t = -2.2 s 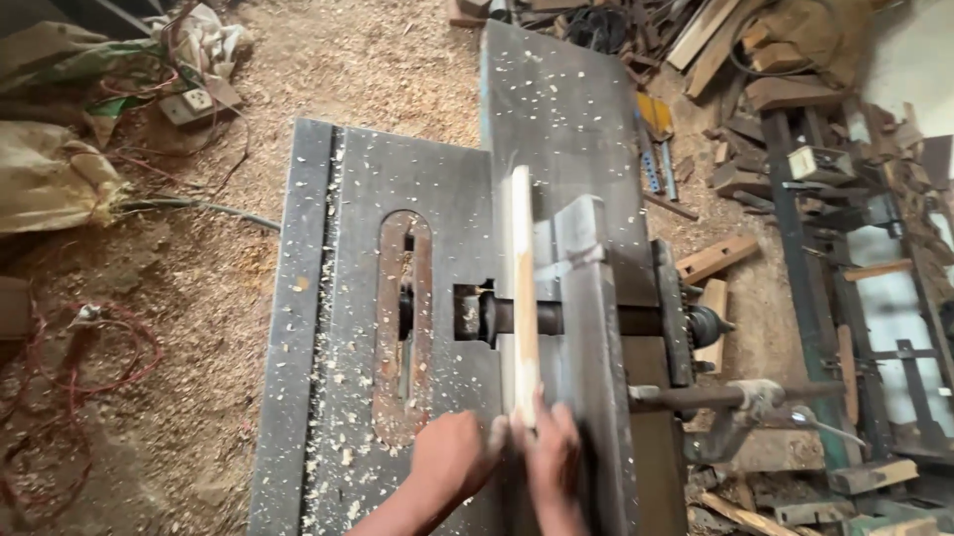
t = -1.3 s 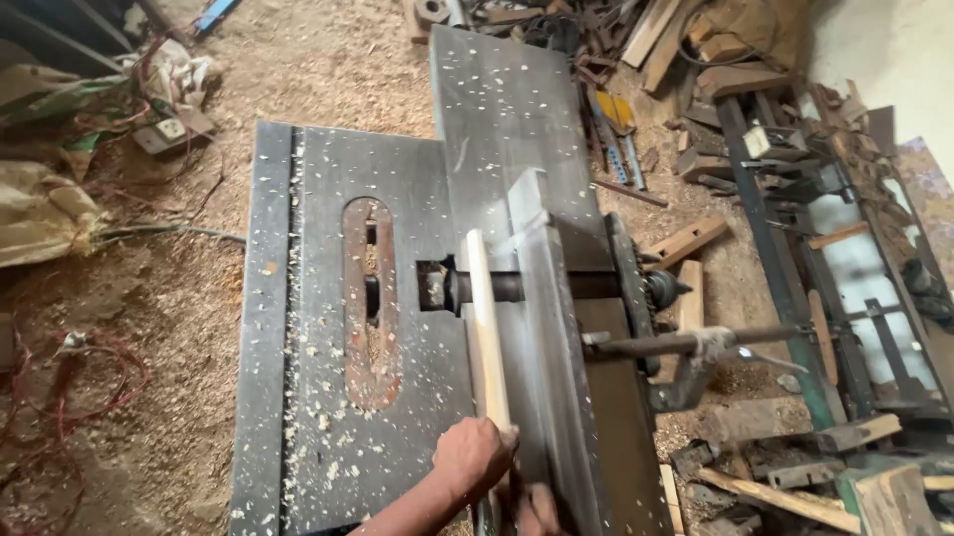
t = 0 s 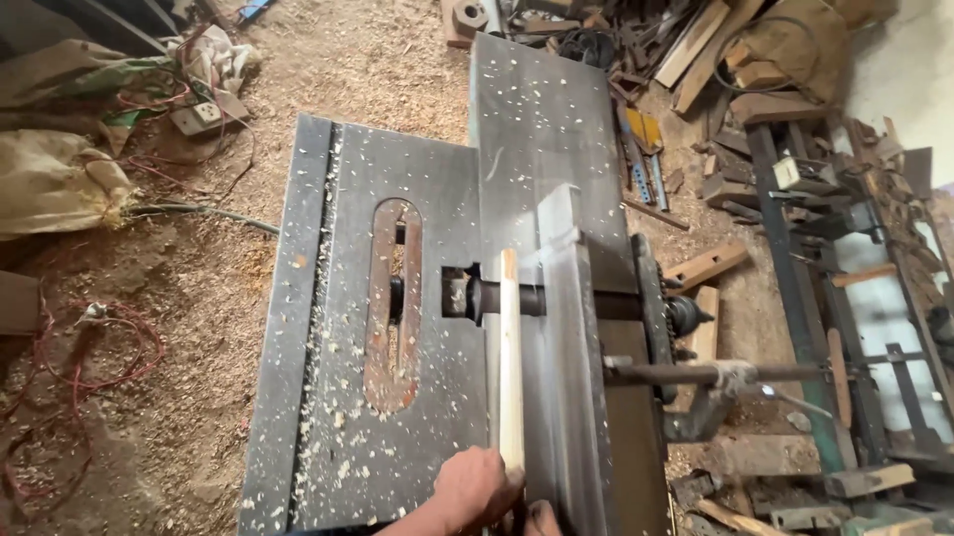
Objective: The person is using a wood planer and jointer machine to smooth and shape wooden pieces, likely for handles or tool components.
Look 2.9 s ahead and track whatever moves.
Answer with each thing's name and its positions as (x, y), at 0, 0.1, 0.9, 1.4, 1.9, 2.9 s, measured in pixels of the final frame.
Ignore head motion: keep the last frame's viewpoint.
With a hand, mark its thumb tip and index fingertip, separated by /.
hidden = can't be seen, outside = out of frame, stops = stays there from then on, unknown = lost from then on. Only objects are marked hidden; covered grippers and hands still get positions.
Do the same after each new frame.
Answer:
pale planed wooden handle: (510, 387) (512, 346) (501, 387) (548, 277) (490, 394) (488, 396)
left hand: (514, 468)/(487, 484) (509, 449)/(481, 462) (524, 459)/(495, 474) (509, 425)/(472, 456) (510, 474)/(484, 494) (515, 473)/(489, 489)

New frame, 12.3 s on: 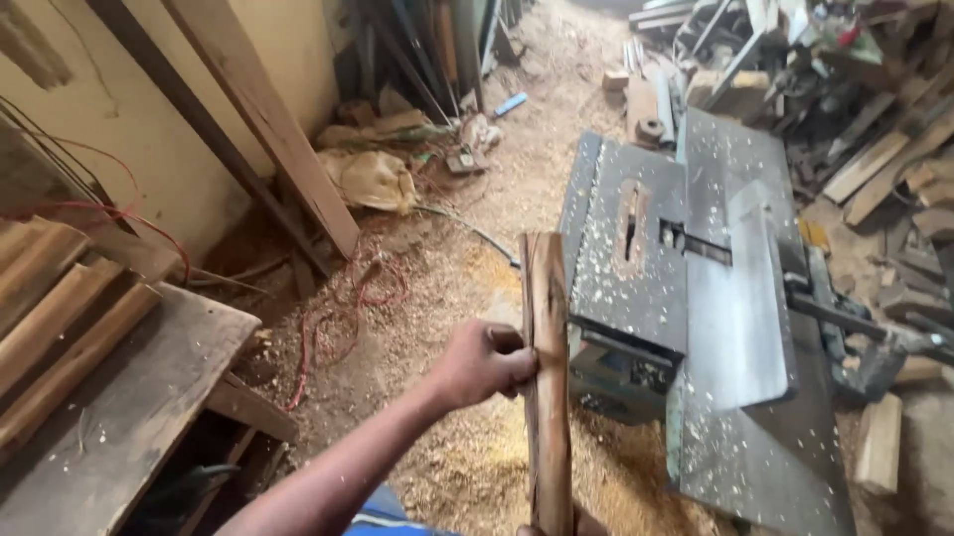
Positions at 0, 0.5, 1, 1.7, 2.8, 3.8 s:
rough brown wooden stick with dark streaks: (549, 402) (535, 409) (540, 400) (547, 389) (522, 401) (507, 395)
left hand: (535, 354)/(531, 369) (512, 361)/(518, 370) (495, 358)/(481, 393) (534, 445)/(516, 455) (487, 346)/(479, 374) (507, 418)/(496, 442)

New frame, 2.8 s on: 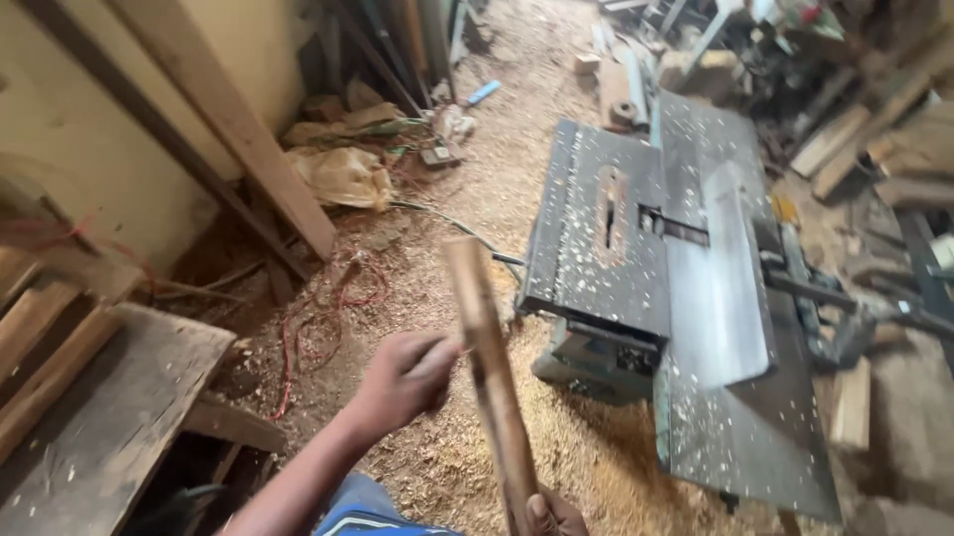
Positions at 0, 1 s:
left hand: (455, 344)/(449, 375) (482, 415)/(473, 440)
right hand: (529, 490)/(516, 473) (520, 500)/(555, 474)

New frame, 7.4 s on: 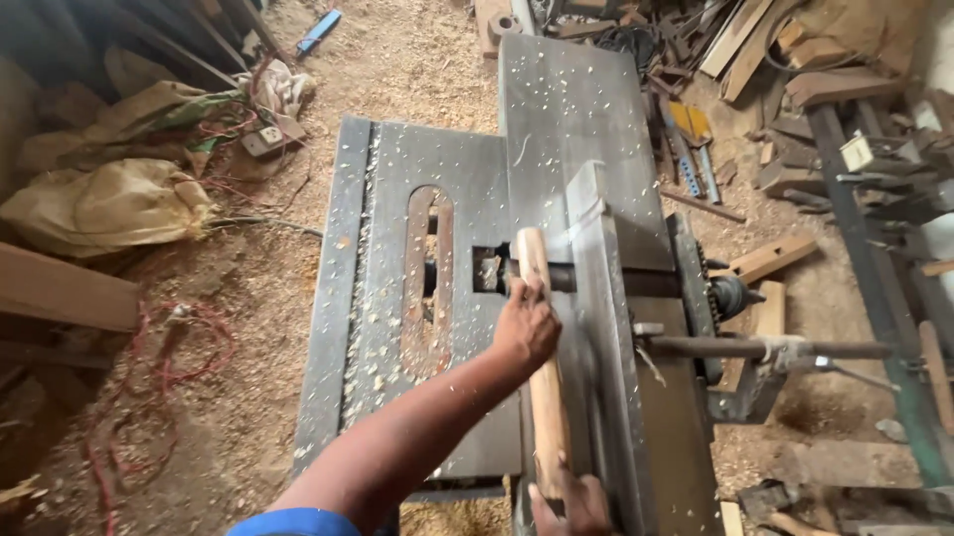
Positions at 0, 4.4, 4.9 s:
rough brown wooden stick with dark streaks: (544, 372) (538, 455) (519, 378)
left hand: (547, 332)/(538, 325) (549, 460)/(532, 414) (531, 391)/(513, 347)

